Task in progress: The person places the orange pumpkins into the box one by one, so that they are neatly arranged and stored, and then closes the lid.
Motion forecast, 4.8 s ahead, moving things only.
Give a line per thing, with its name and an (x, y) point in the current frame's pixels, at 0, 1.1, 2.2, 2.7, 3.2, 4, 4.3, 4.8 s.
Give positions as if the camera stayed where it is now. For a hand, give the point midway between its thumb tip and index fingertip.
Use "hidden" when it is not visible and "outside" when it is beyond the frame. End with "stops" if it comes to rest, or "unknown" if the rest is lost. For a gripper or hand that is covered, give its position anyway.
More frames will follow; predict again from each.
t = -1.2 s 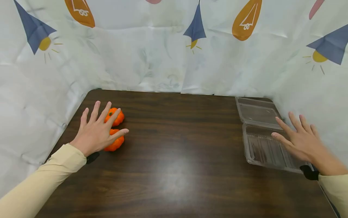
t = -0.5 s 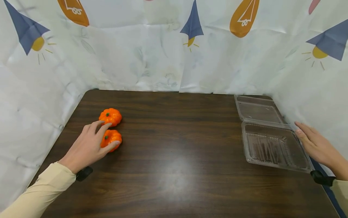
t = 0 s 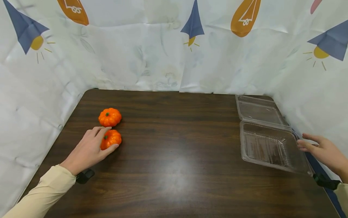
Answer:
small orange pumpkin: (111, 139) (110, 139) (115, 136) (120, 132) (127, 130) (135, 127) (137, 126) (143, 124)
clear plastic clamshell box: (268, 134) (262, 134) (247, 133) (238, 133) (227, 132) (206, 131) (200, 131) (192, 131)
left hand: (107, 138) (103, 139) (107, 136) (114, 132) (121, 130) (130, 127) (132, 126) (139, 124)
right hand: (300, 137) (290, 143) (274, 141) (264, 139) (253, 138) (230, 134) (224, 133) (216, 133)

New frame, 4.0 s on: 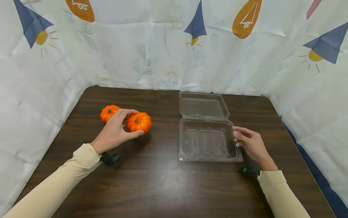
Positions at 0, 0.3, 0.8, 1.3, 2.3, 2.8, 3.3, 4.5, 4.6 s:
small orange pumpkin: (139, 124) (141, 123) (147, 120) (155, 120) (172, 121) (180, 124) (187, 127) (196, 133) (197, 134)
clear plastic clamshell box: (207, 128) (202, 128) (194, 128) (189, 128) (184, 128) stops
left hand: (134, 124) (136, 122) (142, 120) (150, 121) (169, 122) (177, 125) (185, 128) (195, 135) (195, 135)
right hand: (230, 132) (224, 131) (217, 131) (211, 130) (205, 130) stops

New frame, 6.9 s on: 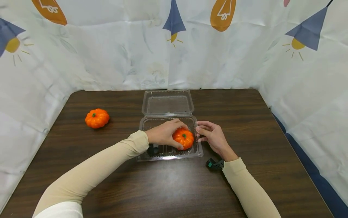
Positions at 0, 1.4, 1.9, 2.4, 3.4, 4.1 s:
left hand: (180, 140) (165, 125) (152, 119) (137, 115) (110, 110) (96, 111)

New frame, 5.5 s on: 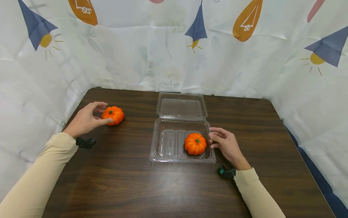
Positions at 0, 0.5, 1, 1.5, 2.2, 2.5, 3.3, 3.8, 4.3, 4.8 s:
small orange pumpkin: (113, 115) (113, 115) (113, 115) (113, 115) (115, 115) (115, 115) (115, 115) (119, 114) (126, 114) (133, 115)
left hand: (102, 113) (101, 115) (102, 114) (102, 115) (103, 115) (103, 116) (102, 115) (105, 114) (111, 114) (117, 114)

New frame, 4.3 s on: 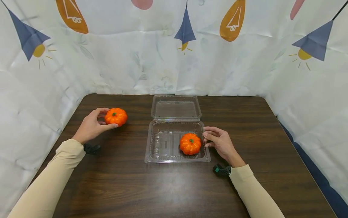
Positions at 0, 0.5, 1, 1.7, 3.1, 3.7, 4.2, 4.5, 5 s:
small orange pumpkin: (116, 117) (121, 117) (127, 118) (133, 117) (149, 123) (156, 127) (160, 130) (162, 132) (165, 136)
left hand: (105, 118) (111, 119) (117, 119) (123, 118) (140, 124) (148, 129) (152, 132) (154, 133) (158, 137)

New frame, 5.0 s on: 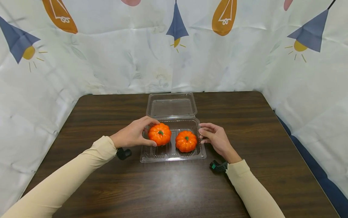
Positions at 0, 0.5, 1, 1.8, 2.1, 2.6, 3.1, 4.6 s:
small orange pumpkin: (160, 134) (161, 137) (164, 139) stops
left hand: (153, 136) (154, 138) (157, 141) (159, 142) (158, 141) (156, 138) (152, 133) (140, 109)

